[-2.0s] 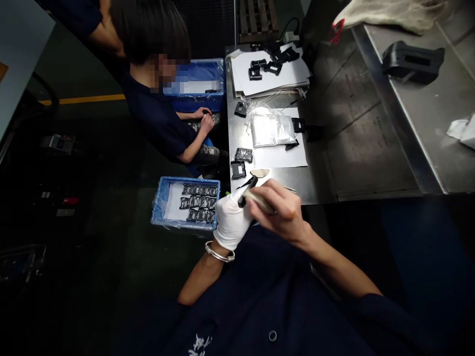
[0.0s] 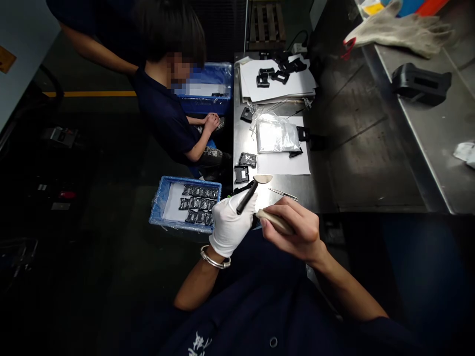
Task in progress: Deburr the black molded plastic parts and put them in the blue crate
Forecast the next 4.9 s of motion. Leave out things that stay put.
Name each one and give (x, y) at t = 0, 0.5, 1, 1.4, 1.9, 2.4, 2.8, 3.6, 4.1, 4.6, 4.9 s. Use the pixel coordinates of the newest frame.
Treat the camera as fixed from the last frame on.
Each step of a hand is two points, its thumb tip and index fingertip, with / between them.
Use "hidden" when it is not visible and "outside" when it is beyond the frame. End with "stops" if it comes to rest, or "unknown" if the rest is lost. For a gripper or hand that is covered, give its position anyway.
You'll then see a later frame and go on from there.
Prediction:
black molded plastic part: (247, 197) (247, 197) (249, 196) (248, 210) (244, 203) (240, 197) (245, 197) (250, 203) (253, 195) (258, 209) (253, 211)
beige abrasive stone piece: (273, 221) (273, 220) (278, 219) (291, 180) (289, 180) (282, 178) stops
thin metal deburring tool: (284, 194) (284, 194) (284, 194) (284, 194) (284, 194) (290, 178) (302, 195) (285, 246) (277, 235) (290, 222) (283, 220)
left hand: (256, 199)/(256, 190) (258, 199)/(257, 196) (260, 199)/(259, 192) (259, 210)/(257, 212) unknown
right hand: (264, 222)/(264, 214) (263, 222)/(262, 212) (267, 221)/(267, 212) (283, 182)/(283, 182) (283, 191)/(286, 185) (274, 188)/(274, 188) (259, 195)/(259, 202) (263, 204)/(267, 216) (261, 207)/(262, 217) (275, 205)/(268, 200) (275, 211)/(266, 203)

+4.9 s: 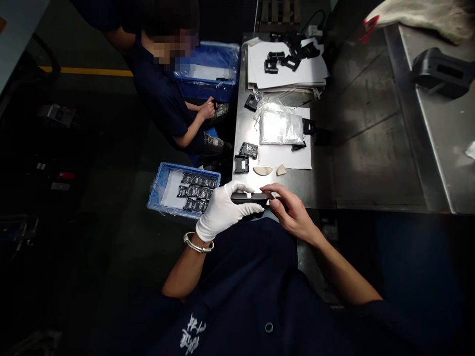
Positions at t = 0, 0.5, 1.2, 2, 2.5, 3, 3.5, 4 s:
thin metal deburring tool: (276, 199) (273, 201) (277, 201) (276, 204) (283, 199) (283, 197) (274, 201) (264, 192)
left hand: (263, 206)/(253, 190) (267, 213)/(257, 189) (266, 210)/(258, 192) (266, 211)/(259, 191) (265, 208)/(257, 189) (264, 205)/(260, 196) (250, 192)/(249, 202) (250, 199)/(254, 182)
right hand: (271, 200)/(263, 192) (275, 204)/(267, 192) (274, 206)/(268, 196) (274, 209)/(267, 198) (269, 208)/(264, 193) (266, 204)/(265, 198) (259, 206)/(258, 202) (264, 194)/(262, 188)

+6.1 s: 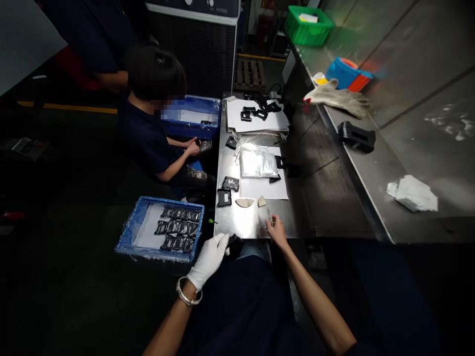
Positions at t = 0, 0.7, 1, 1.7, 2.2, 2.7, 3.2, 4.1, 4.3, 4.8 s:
black molded plastic part: (233, 243) (227, 231) (227, 226) (224, 224) (212, 226) (206, 226) (216, 237) (210, 237) (211, 237) (218, 244)
thin metal deburring tool: (270, 218) (279, 211) (282, 208) stops
small clear plastic bag: hidden (259, 165) (249, 184) (235, 241) (217, 243) (221, 229) (220, 237) (212, 238) (214, 237) (217, 247)
left hand: (229, 235)/(227, 250) (230, 231)/(229, 231) (223, 222)/(223, 217) (230, 226)/(228, 233) (214, 230)/(212, 234) (212, 226)/(208, 226) (215, 246)/(217, 245) (210, 244)/(210, 228) (210, 243)/(211, 234) (214, 253)/(219, 237)
right hand: (266, 219)/(266, 217) (255, 170)/(256, 171) (249, 172)/(252, 179) (229, 223)/(232, 229) (211, 234)/(216, 239) (222, 224)/(224, 225) (222, 221)/(224, 225) (219, 244)/(218, 244) (215, 245)/(217, 248) (215, 260)/(214, 264)

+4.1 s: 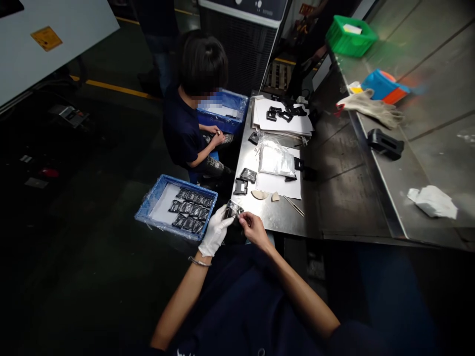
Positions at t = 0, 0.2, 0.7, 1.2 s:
black molded plastic part: (233, 212) (233, 212) (237, 220) (243, 235)
small clear plastic bag: (235, 213) (235, 213) (237, 222) (243, 237)
left hand: (235, 216)/(234, 204) (233, 216)/(232, 211) (232, 228)/(237, 216) (243, 240)/(244, 229)
right hand: (240, 219)/(238, 219) (237, 219)/(237, 222) (235, 231)/(233, 235) (244, 239)/(244, 243)

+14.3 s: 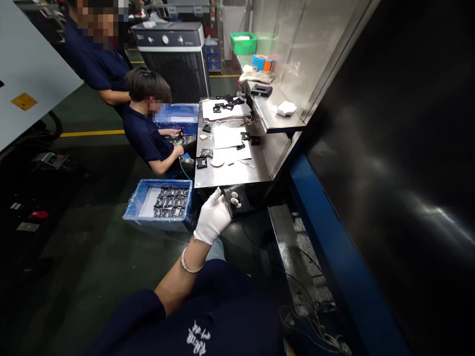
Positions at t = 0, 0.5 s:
black molded plastic part: (236, 201) (205, 149)
left hand: (220, 190)/(232, 191) (198, 144)/(201, 142)

